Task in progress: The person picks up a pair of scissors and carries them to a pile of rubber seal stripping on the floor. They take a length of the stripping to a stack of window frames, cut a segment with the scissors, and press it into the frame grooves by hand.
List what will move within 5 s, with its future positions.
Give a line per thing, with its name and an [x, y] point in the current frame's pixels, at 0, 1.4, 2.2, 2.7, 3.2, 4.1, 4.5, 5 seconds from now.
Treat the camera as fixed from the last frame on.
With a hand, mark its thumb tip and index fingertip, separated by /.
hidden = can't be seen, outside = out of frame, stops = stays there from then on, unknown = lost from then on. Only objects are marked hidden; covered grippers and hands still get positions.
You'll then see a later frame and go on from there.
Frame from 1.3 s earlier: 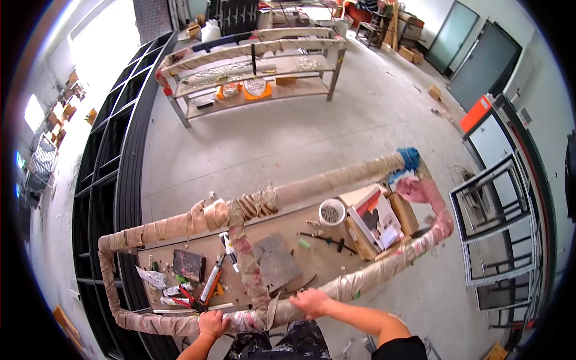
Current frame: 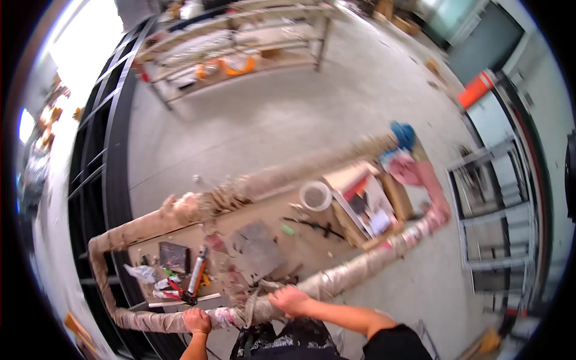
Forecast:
left hand: [204, 312]/[202, 314] [373, 261]/[367, 248] [415, 159]/[401, 158] [405, 170]/[392, 169] [419, 151]/[412, 167] [325, 69]/[312, 69] [249, 48]/[238, 50] [201, 36]/[191, 41]
right hand: [287, 311]/[273, 296] [426, 315]/[428, 313] [444, 284]/[442, 285] [468, 179]/[468, 180] [420, 115]/[418, 117] [319, 27]/[317, 29] [279, 14]/[276, 15] [237, 32]/[237, 34]

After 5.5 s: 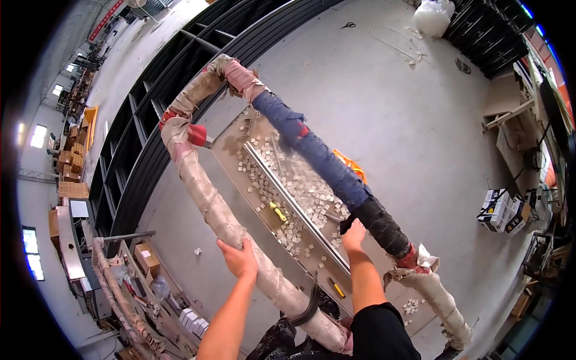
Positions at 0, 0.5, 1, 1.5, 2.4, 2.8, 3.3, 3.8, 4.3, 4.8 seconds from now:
black-handled scissors with shiny silver blades: [341, 222] [331, 246] [317, 290] [307, 302] [324, 288] [320, 292] [307, 281] [149, 150] [149, 123] [174, 58]
left hand: [245, 240]/[218, 241] [236, 239]/[211, 240] [236, 233]/[212, 234] [245, 235]/[219, 237] [237, 330]/[235, 328] [232, 317]/[234, 315] [188, 239]/[191, 238] [182, 255]/[185, 257] [142, 178]/[144, 178] [143, 153]/[144, 154]
right hand: [344, 231]/[354, 221] [327, 250]/[336, 245] [314, 299]/[317, 297] [306, 316]/[312, 312] [319, 299]/[327, 296] [319, 302]/[326, 300] [304, 290]/[311, 290] [146, 157]/[148, 152] [146, 126]/[148, 124] [171, 57]/[171, 59]

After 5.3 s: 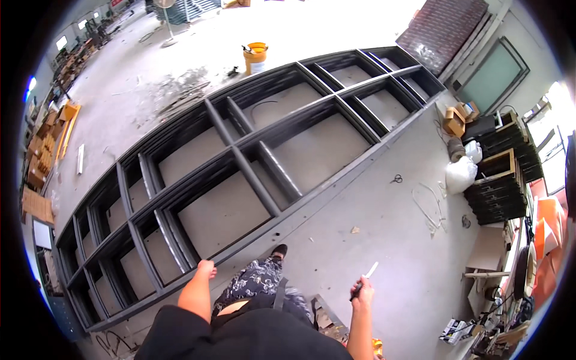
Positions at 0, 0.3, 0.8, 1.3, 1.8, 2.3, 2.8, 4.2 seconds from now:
black-handled scissors with shiny silver blades: [364, 281] [371, 305] [399, 274] [440, 180] [457, 177] [448, 126] [443, 99] [418, 136]
left hand: [212, 262]/[215, 265] [306, 186]/[306, 189] [320, 188]/[321, 191] [388, 138]/[385, 139] [418, 124]/[416, 126] [448, 121]/[444, 127] [440, 96]/[442, 100] [417, 138]/[418, 138]
right hand: [362, 276]/[362, 280] [371, 301]/[370, 304] [395, 272]/[395, 277] [440, 179]/[440, 183] [456, 174]/[455, 177] [451, 127]/[448, 128] [449, 103]/[449, 102] [391, 184]/[390, 184]

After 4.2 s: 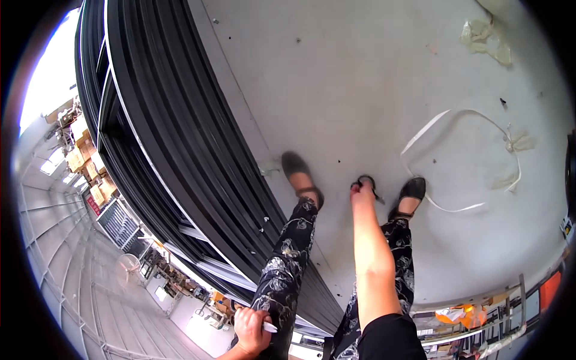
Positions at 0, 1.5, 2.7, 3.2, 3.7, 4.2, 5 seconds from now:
black-handled scissors with shiny silver blades: [263, 324] [40, 186] hidden hidden hidden hidden hidden
left hand: [267, 320]/[266, 317] [36, 187]/[46, 190] unknown

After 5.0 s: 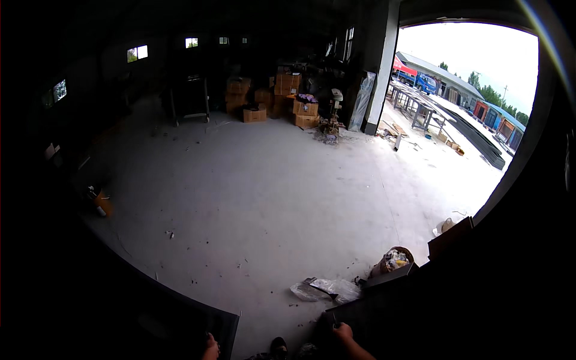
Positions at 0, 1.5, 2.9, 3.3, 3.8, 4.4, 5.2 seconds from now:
black-handled scissors with shiny silver blades: [209, 337] [265, 146] [295, 89] [285, 91] [291, 86] [298, 85] [299, 86]
black-handled scissors with dark blades: [337, 324] hidden [297, 89] [285, 91] [292, 87] [300, 86] [301, 88]
purple folded umbrella: [307, 98] [307, 98] [307, 98] [307, 98] [307, 98] [325, 95] [331, 96]
left hand: [212, 326]/[220, 339] [263, 141]/[266, 146] [294, 87]/[295, 88] [282, 89]/[284, 89] [289, 85]/[291, 86] [297, 85]/[298, 86] [298, 86]/[299, 87]
right hand: [336, 328]/[343, 327] [340, 197]/[343, 201] [298, 90]/[299, 91] [306, 94]/[307, 95] [318, 102]/[319, 103] [324, 98]/[325, 100] [328, 100]/[331, 100]

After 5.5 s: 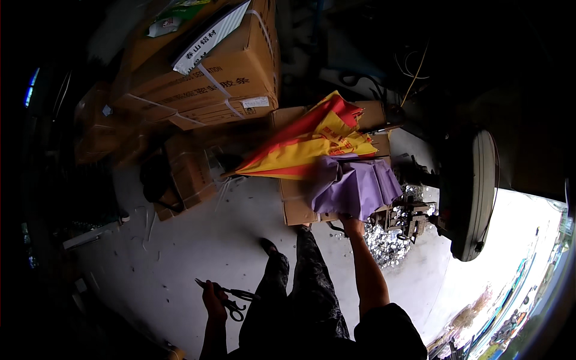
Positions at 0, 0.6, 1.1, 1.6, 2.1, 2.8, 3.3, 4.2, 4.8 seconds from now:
black-handled scissors with shiny silver blades: [224, 301] [229, 317] [230, 312] [218, 294] [214, 310] [192, 328] [182, 317] [169, 297] [161, 257]
black-handled scissors with dark blades: [230, 292] [232, 310] [233, 304] [223, 285] [215, 300] [193, 326] [181, 314] [171, 295] [161, 257]
red and yellow folded umbrella: [308, 142] [308, 142] [358, 84] [397, 87] [335, 164] [330, 155] stops
left hand: [207, 281]/[216, 289] [211, 302]/[221, 308] [211, 298]/[220, 303] [200, 281]/[210, 286] [193, 298]/[202, 301] [174, 324]/[181, 324] [163, 314]/[167, 307] [162, 291]/[163, 285] [149, 314]/[152, 307]
right hand: [338, 215]/[350, 212] [267, 161]/[264, 168] [336, 65]/[321, 61] [353, 128]/[344, 127] [301, 170]/[296, 177] [194, 327]/[192, 323] [190, 321]/[187, 309] [174, 300]/[172, 293] [166, 263]/[169, 254]

